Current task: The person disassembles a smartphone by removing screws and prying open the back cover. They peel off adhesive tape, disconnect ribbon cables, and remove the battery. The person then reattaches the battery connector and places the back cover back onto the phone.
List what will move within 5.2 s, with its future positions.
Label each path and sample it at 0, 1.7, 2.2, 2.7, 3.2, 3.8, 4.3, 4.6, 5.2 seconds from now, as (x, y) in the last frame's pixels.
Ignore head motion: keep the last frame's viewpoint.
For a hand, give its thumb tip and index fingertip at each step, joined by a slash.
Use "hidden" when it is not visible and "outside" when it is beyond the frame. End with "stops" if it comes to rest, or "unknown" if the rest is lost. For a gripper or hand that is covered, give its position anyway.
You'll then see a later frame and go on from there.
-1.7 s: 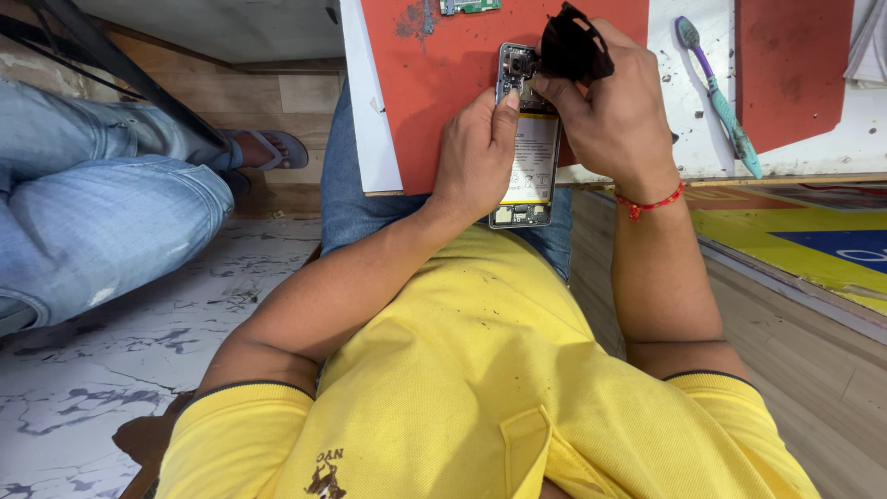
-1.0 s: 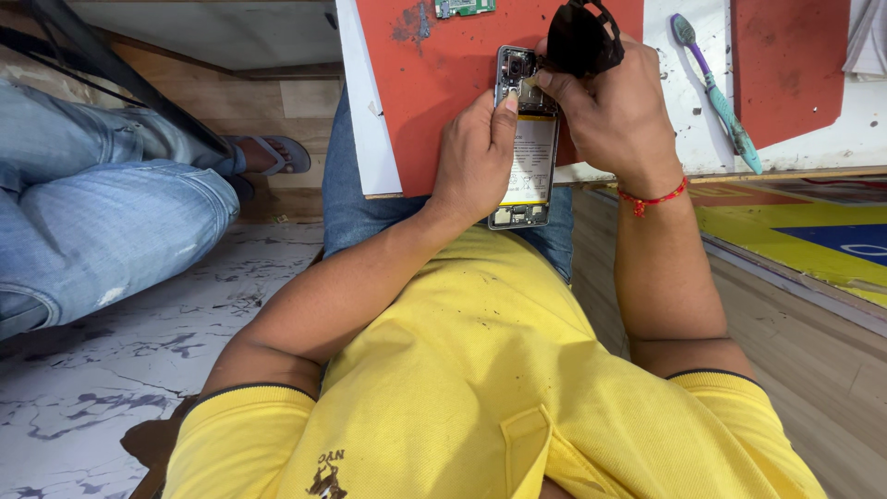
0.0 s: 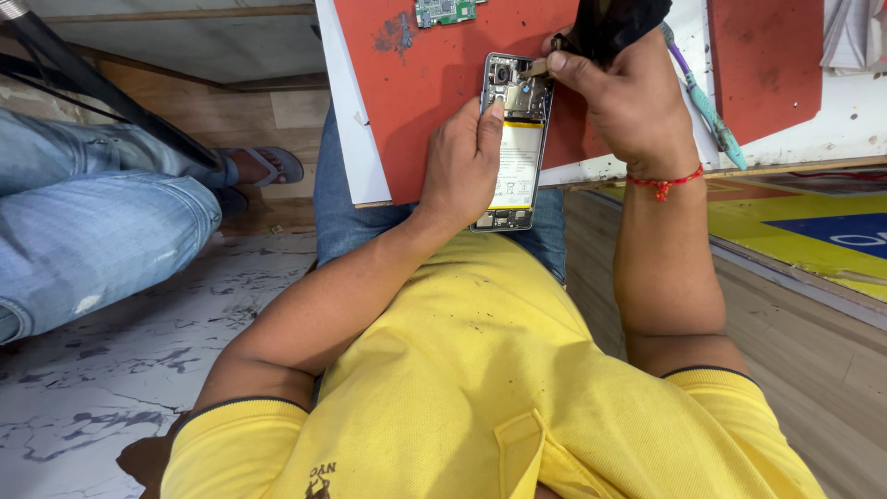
opened smartphone: (511, 143) (511, 126) (515, 130) (522, 130) (524, 128) (523, 139) (519, 126) stops
phone camera module: (502, 73) (495, 58) (496, 64) (511, 64) (513, 63) (517, 73) (506, 60) (517, 52) (525, 54)
left hand: (498, 102)/(499, 125) (493, 89)/(509, 113) (509, 122)/(521, 110) (524, 126)/(527, 115) (524, 127)/(527, 118) (523, 136)/(526, 119) (515, 122)/(525, 109) (521, 117)/(529, 107) (526, 123)/(531, 113)
right hand: (560, 57)/(571, 32) (800, 22)/(815, 7) (761, 53)/(769, 35) (554, 111)/(564, 99) (552, 110)/(564, 100) (517, 121)/(522, 108) (563, 107)/(585, 110) (550, 103)/(556, 95) (550, 108)/(562, 89)

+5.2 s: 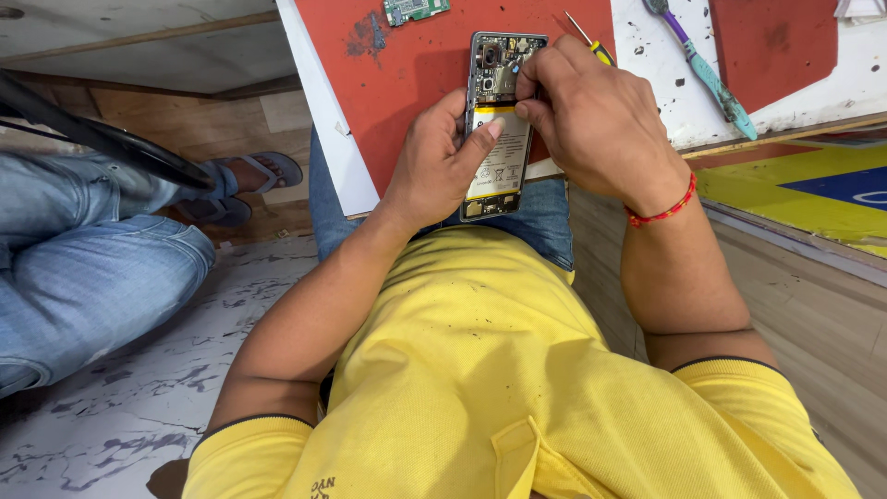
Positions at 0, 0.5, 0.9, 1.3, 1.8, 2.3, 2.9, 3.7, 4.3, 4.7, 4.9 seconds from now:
opened smartphone: (500, 128) (501, 127) (502, 129) (505, 131) (503, 131) (502, 127) (501, 98) (454, 44) (489, 121) (492, 129) (494, 128)
phone camera module: (491, 54) (490, 56) (491, 59) (496, 61) (495, 61) (480, 59) hidden hidden (472, 45) (484, 60) (484, 60)
left hand: (500, 125)/(505, 113) (500, 124)/(504, 113) (500, 126)/(506, 111) (502, 128)/(505, 120) (501, 128)/(505, 120) (489, 124)/(509, 104) (502, 113)/(486, 76) (440, 25)/(431, 3) (484, 117)/(492, 86) (488, 124)/(495, 94) (480, 111)/(497, 101)
right hand: (523, 108)/(533, 87) (522, 108)/(533, 92) (516, 113)/(524, 97) (517, 117)/(529, 100) (518, 118)/(530, 106) (575, 101)/(566, 88) (542, 99)/(556, 65) (537, 82)/(525, 45) (532, 90)/(532, 77) (520, 115)/(515, 108) (519, 126)/(514, 119)

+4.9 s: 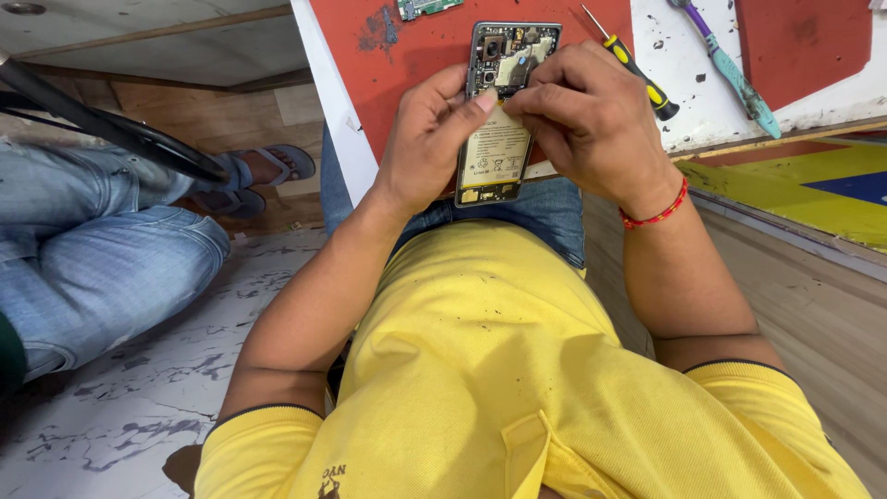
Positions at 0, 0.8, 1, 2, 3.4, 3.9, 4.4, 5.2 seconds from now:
right hand: (527, 115)/(522, 108) (509, 110)/(513, 102) (509, 107)/(512, 98) (531, 63)/(538, 48) (530, 53)/(535, 35) unknown

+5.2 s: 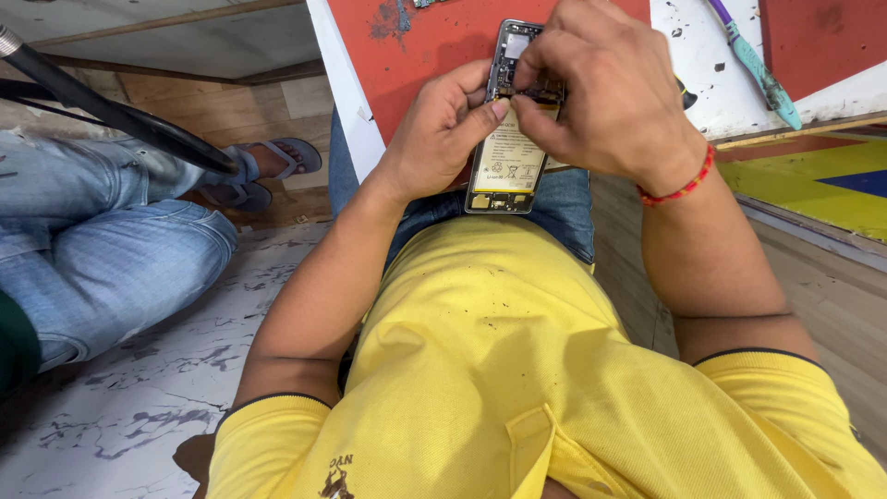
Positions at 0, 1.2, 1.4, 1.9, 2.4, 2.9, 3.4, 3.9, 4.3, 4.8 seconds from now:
opened smartphone: (514, 122) (544, 120) (543, 123) (542, 122) (531, 129) (521, 149) (511, 164) (501, 159) (497, 112) (511, 78)
small metal pry blade: hidden hidden hidden hidden hidden hidden hidden hidden outside (621, 50)
left hand: (505, 109)/(528, 84) (524, 137)/(536, 97) (526, 130)/(537, 96) (530, 129)/(540, 106) (521, 128)/(528, 106) (512, 136)/(523, 106) (503, 158)/(513, 126) (482, 132)/(514, 74) (489, 118)/(485, 57) (483, 95)/(497, 64)
right hand: (531, 96)/(544, 83) (587, 115)/(591, 95) (587, 115)/(593, 95) (590, 118)/(592, 106) (590, 131)/(569, 107) outside unknown

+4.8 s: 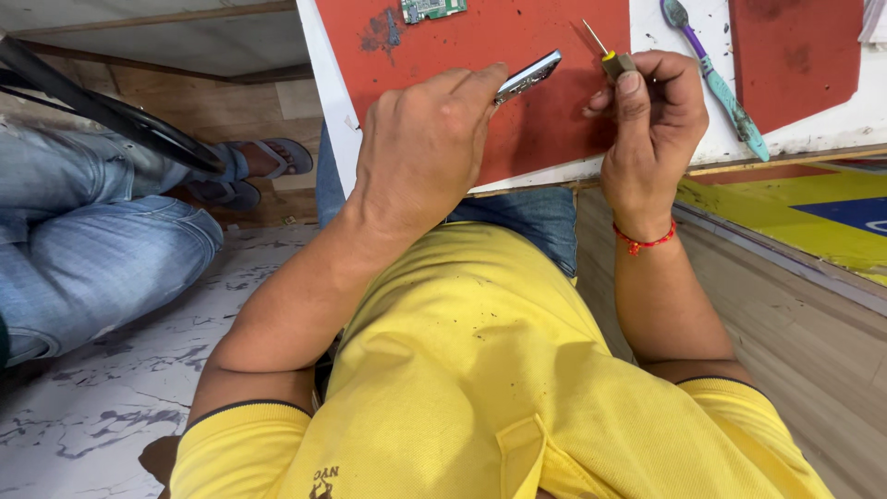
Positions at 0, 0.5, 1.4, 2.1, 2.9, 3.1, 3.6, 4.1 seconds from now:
opened smartphone: (513, 86) (516, 92) (537, 131) (469, 124) (464, 100) stops
yellow and black screwdriver: (610, 58) (610, 58) (610, 58) (663, 59) (605, 87) (600, 96) stops
small metal pry blade: (619, 65) (616, 66) hidden (568, 90) stops
left hand: (484, 101)/(499, 71) (491, 107)/(482, 87) (506, 147)/(504, 131) (481, 131)/(478, 90) (492, 140)/(460, 37) stops
right hand: (628, 73)/(622, 76) (624, 71)/(619, 71) (593, 88)/(599, 77) (672, 100)/(690, 71) (628, 93)/(633, 86) (618, 98)/(627, 94) (619, 104)/(625, 98) (623, 105)/(627, 98)

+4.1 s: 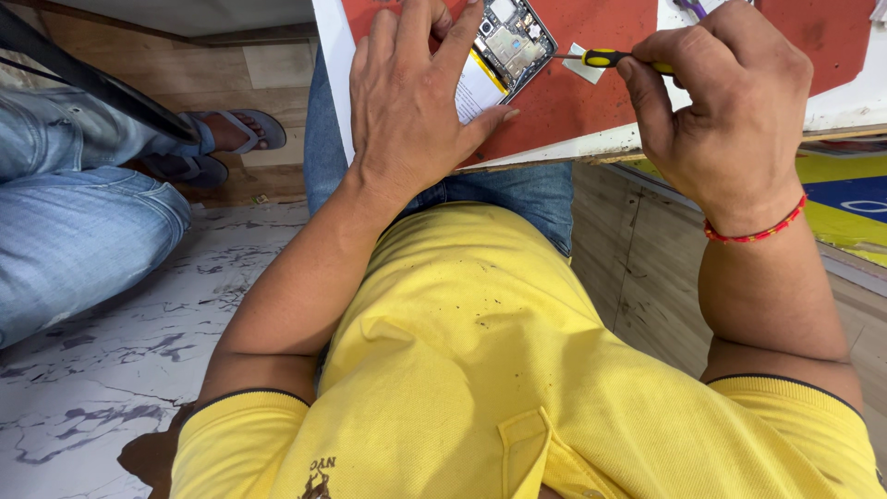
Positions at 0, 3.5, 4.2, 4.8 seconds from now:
opened smartphone: (480, 76) (522, 52) (445, 124) (448, 113)
yellow and black screwdriver: (629, 61) hidden (679, 82) (655, 91)
left hand: (508, 118)/outside (510, 74)/(517, 54) (525, 50)/(517, 48) (537, 25)/(531, 21)

